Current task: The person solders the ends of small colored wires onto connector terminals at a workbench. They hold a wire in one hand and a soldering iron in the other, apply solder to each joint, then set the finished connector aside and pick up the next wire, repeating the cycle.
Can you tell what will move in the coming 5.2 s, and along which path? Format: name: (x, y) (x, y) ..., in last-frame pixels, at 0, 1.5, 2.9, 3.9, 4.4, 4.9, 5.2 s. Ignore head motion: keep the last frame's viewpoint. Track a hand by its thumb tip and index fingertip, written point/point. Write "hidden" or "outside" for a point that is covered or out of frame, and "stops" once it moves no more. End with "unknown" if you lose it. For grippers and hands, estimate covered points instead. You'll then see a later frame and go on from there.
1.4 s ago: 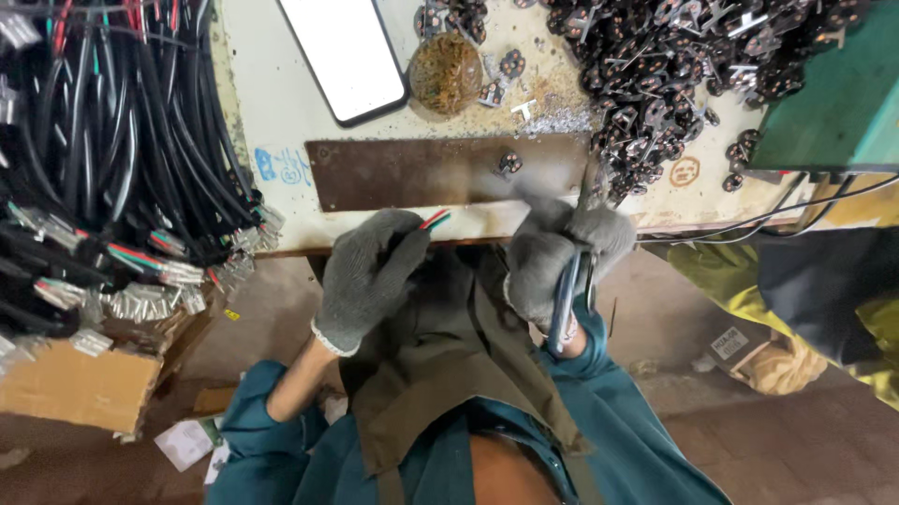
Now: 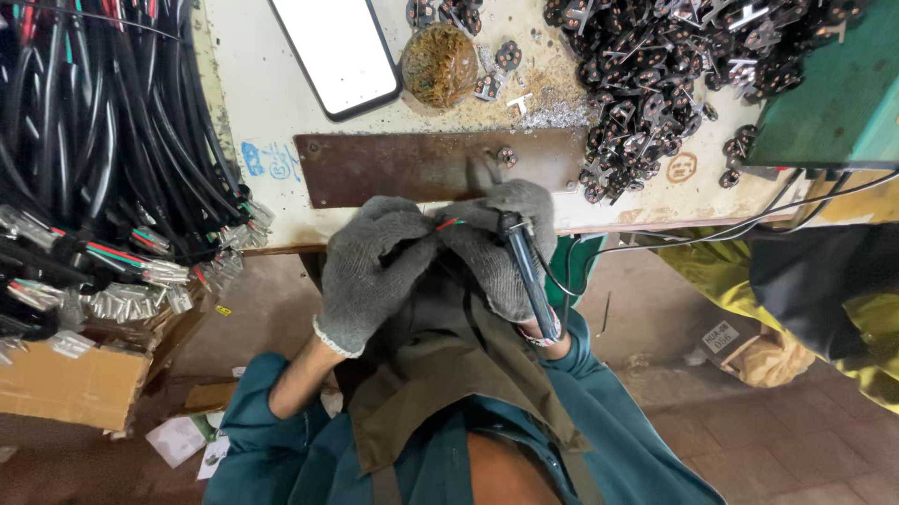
blue-handled soldering iron: (515, 241) (535, 237) (518, 245) (508, 250) stops
black cable with red and green wires: (438, 229) (458, 230) (446, 181) hidden hidden hidden (452, 181)
left hand: (429, 246)/(424, 229) (451, 233)/(449, 232) (443, 189)/(438, 178) (454, 192)/(452, 173) (450, 191)/(447, 175) stops
right hand: (445, 234)/(449, 220) (474, 224)/(499, 207) (495, 230)/(500, 216) (483, 229)/(485, 218) (475, 228)/(481, 220) (475, 230)/(480, 218) (473, 237)/(483, 221)

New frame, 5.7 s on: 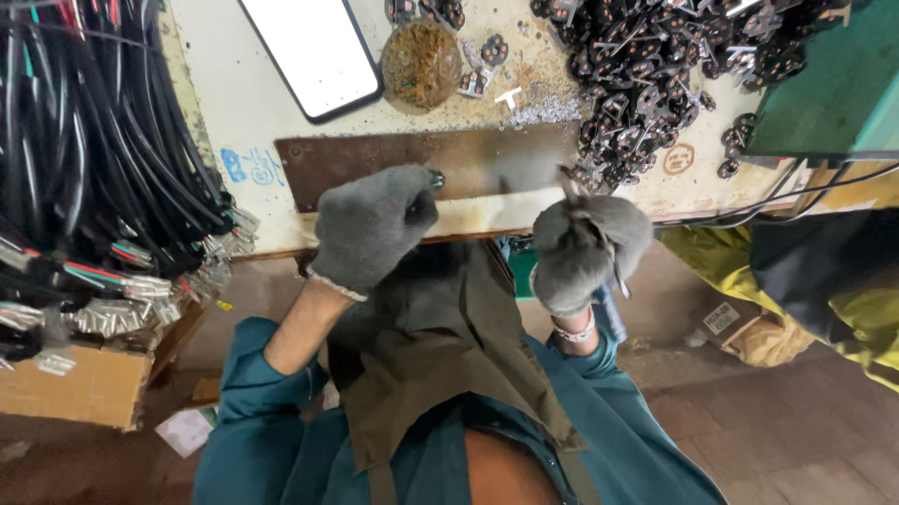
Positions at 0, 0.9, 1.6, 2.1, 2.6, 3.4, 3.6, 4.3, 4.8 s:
blue-handled soldering iron: (593, 245) (504, 251) (512, 237) (531, 230) (543, 224) (501, 227) (505, 228) (506, 217) (513, 252)
black cable with red and green wires: (428, 189) (423, 194) (436, 208) (452, 209) (412, 74) (446, 206) (444, 193) stops
round black connector with metal tab: (435, 180) (443, 176) (441, 167) (448, 185) (374, 28) (452, 184) stops
left hand: (431, 195)/(430, 185) (442, 191)/(427, 187) (434, 215)/(434, 192) (449, 218)/(446, 210) (407, 80)/(396, 82) (437, 209)/(436, 198) (438, 199)/(434, 184) (436, 196)/(434, 180) (438, 187)/(434, 181)
right hand: (550, 202)/(553, 206) (455, 211)/(461, 198) (470, 226)/(494, 198) (461, 212)/(480, 203) (492, 194)/(509, 175) (458, 203)/(478, 182) (455, 208)/(480, 189) (453, 206)/(473, 173) (479, 226)/(494, 208)

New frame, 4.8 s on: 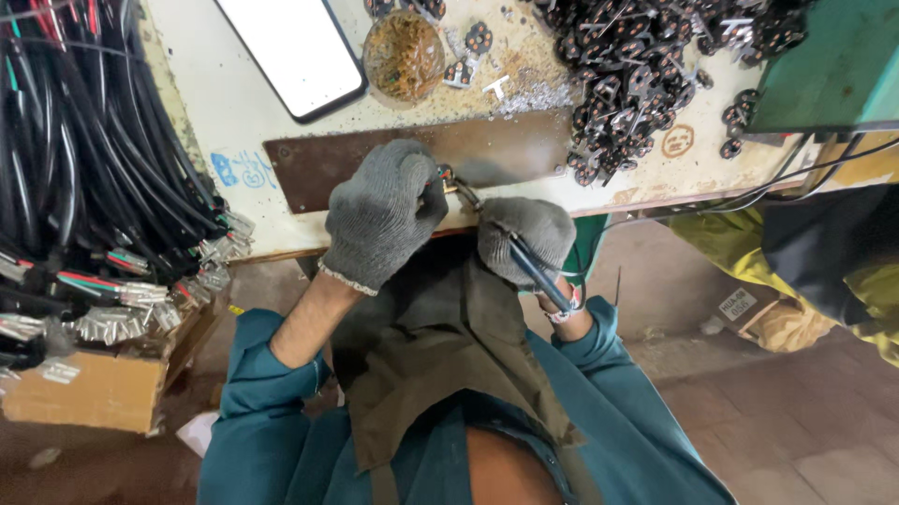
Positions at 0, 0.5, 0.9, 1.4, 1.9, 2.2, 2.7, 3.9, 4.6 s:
blue-handled soldering iron: (513, 244) (502, 248) (504, 244) (496, 248) (491, 245) (536, 207) (604, 197) (564, 171) (535, 217)
black cable with red and green wires: (440, 184) (438, 182) (440, 181) (440, 185) (441, 181) (440, 181) (409, 177) (412, 174) (427, 185)
round black connector with metal tab: (445, 174) (442, 175) (444, 174) (444, 178) (445, 177) (445, 176) (416, 173) (417, 169) (434, 182)
left hand: (433, 182)/(427, 176) (439, 191)/(434, 178) (438, 191)/(435, 178) (439, 196)/(432, 179) (442, 193)/(432, 179) (437, 189)/(430, 182) (406, 182)/(401, 186) (409, 182)/(403, 179) (426, 195)/(415, 188)
right hand: (478, 219)/(491, 201) (475, 235)/(476, 223) (478, 229)/(486, 216) (474, 222)/(477, 226) (466, 226)/(470, 218) (517, 218)/(515, 197) (550, 139)/(580, 128) (519, 140)/(550, 127) (483, 187)/(496, 182)

